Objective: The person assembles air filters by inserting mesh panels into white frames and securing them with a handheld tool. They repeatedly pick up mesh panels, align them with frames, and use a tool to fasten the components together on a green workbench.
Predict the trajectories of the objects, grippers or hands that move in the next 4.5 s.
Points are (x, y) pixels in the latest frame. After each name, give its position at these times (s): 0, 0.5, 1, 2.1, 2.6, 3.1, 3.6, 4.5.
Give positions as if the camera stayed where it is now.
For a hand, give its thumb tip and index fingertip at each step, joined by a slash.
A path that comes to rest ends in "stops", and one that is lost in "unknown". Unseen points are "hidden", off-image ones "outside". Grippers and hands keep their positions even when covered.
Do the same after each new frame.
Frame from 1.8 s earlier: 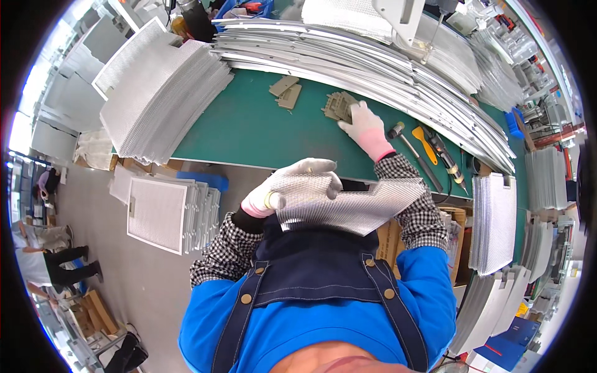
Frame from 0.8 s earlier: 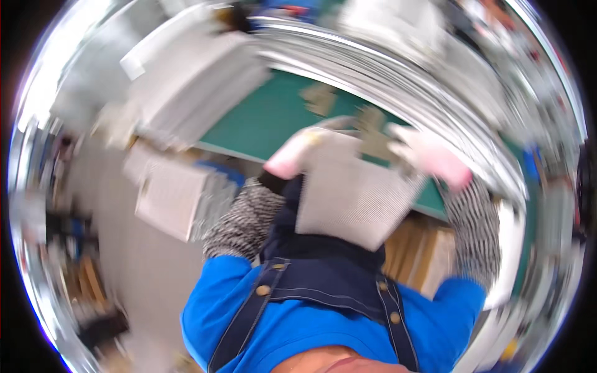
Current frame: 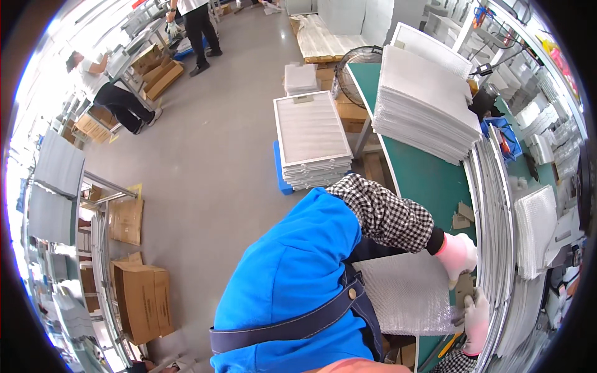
silver mesh filter panel: (407, 294) (406, 293) (410, 298) (419, 289) (426, 289) (430, 284) (432, 288) (415, 294)
olive plastic latch piece: (464, 289) (452, 289) (445, 297) (453, 281) (458, 287) (455, 288) (452, 290) (454, 295)
long white metal frame strip: hidden hidden hidden (503, 268) (515, 257) (454, 229) (447, 228) (437, 201)
left hand: (450, 285)/(457, 272) (457, 273)/(459, 274) (438, 287)/(451, 288) (458, 240)/(459, 241) (459, 248)/(457, 254) (455, 249)/(453, 245) (454, 261)/(460, 249) (448, 260)/(458, 246)
right hand: (469, 300)/(470, 292) (452, 311)/(461, 294) (447, 310)/(451, 306) (476, 366)/(483, 364) outside (462, 258)/(468, 253) (453, 285)/(458, 278) (454, 334)/(460, 332)

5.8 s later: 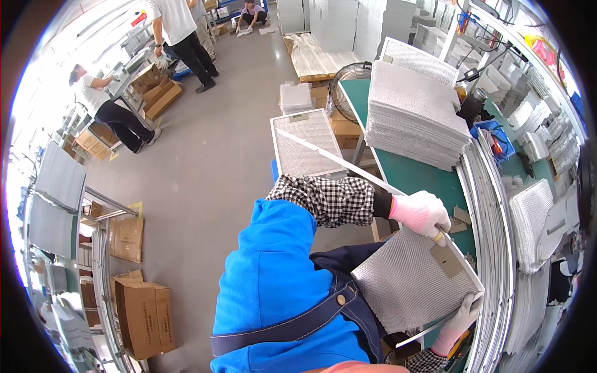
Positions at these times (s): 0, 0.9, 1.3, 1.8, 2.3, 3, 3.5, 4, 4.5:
silver mesh filter panel: (414, 282) (416, 275) (437, 257) (459, 263) (459, 264) (488, 272) (481, 267) (411, 287) (395, 274)
olive plastic latch piece: (446, 260) (444, 251) (491, 235) (517, 251) (518, 244) (544, 275) (505, 211) (393, 240) (366, 232)
long white metal frame strip: (401, 194) (442, 225) (473, 174) (480, 208) (475, 208) (499, 217) (444, 226) (366, 296) (353, 289)
left hand: (440, 247)/(438, 234) (437, 229)/(435, 221) (471, 186)/(464, 183) (422, 235)/(421, 228) (420, 234)/(422, 229) (419, 234)/(429, 224) (403, 310)/(418, 301) (437, 240)/(444, 237) (417, 234)/(422, 231)
right hand: (472, 297)/(476, 290) (434, 314)/(440, 306) (453, 310)/(464, 300) (463, 318)/(473, 310) (471, 316)/(478, 309) (474, 338)/(483, 326) (514, 297)/(512, 292) (443, 291)/(443, 287) (441, 286)/(445, 284)

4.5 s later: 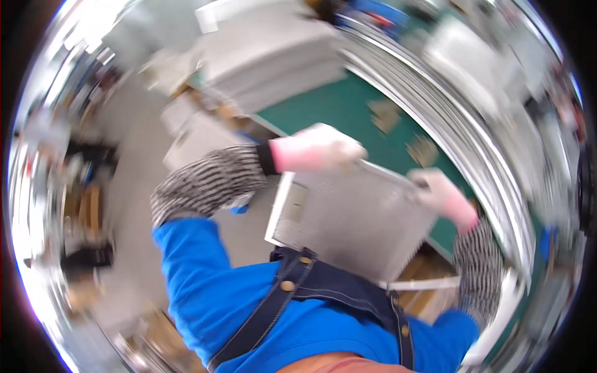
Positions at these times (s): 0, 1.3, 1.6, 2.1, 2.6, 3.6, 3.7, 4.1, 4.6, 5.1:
silver mesh filter panel: (353, 219) (346, 222) (341, 222) (357, 210) (361, 207) (344, 192) (389, 166) (451, 189) (399, 203) (394, 206)
olive plastic latch piece: (294, 202) (277, 208) (272, 205) hidden hidden hidden hidden hidden (383, 259) (380, 257)
long white metal frame strip: (322, 262) (407, 180) (404, 186) (365, 151) (372, 147) (351, 248) (405, 229) (474, 246) (435, 249) (430, 247)
left hand: (346, 167)/(350, 159) (395, 189)/(394, 179) (391, 196)/(394, 185) (429, 205)/(420, 190) (424, 204)/(419, 190) (361, 137)/(353, 130) (371, 94)/(359, 91) (415, 108)/(411, 115) (449, 142)/(487, 126) (413, 170)/(411, 156)
right hand: (412, 198)/(414, 192) (415, 192)/(417, 191) (412, 195)/(416, 196) (437, 200)/(440, 206) (439, 209)/(441, 211) (378, 251)/(385, 230) (430, 223)/(447, 206) (498, 231)/(501, 220) (446, 163)/(443, 160) (438, 180)/(440, 167)

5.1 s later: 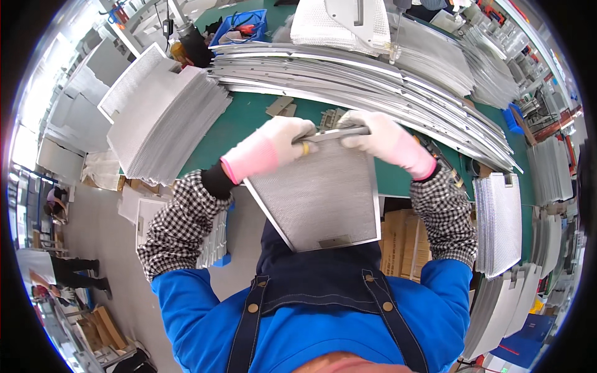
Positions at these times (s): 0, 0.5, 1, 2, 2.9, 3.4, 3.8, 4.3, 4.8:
silver mesh filter panel: (319, 191) (350, 197) (344, 203) (334, 194) (334, 171) (259, 119) (253, 120) stops
olive plastic latch piece: (334, 242) (339, 244) (333, 243) (333, 242) (280, 212) (213, 126) (205, 127) (202, 128) (208, 123)
long white metal frame strip: (377, 205) (397, 219) (391, 215) (379, 215) (365, 219) (257, 152) (249, 151) stops
small mallet with black handle: (413, 169) (413, 169) (413, 169) (413, 169) (413, 169) (400, 139) (389, 105) (433, 64) (394, 76)
left hand: (316, 150)/(309, 139) (323, 152)/(324, 138) (350, 160)/(316, 105) (289, 149)/(289, 135) (337, 82)/(331, 84) (359, 105)/(352, 83) (351, 107)/(336, 91) (353, 110)/(335, 93) (352, 109)/(336, 100)
right hand: (345, 144)/(343, 131) (353, 156)/(352, 143) (361, 165)/(356, 154) (317, 150)/(314, 133) (381, 122)/(366, 100) (389, 128)/(391, 129) (381, 108)/(378, 106) (419, 73)/(412, 58) (398, 94)/(382, 73)

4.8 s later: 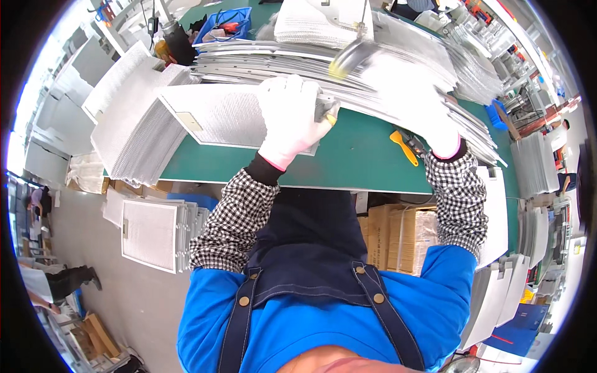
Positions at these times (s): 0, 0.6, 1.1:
small mallet with black handle: (373, 70) (394, 149) (391, 151)
left hand: (333, 105)/(316, 96) (336, 114)/(319, 105) (346, 110)/(330, 95)
right hand: (378, 88)/(362, 68) (387, 140)/(384, 126) outside

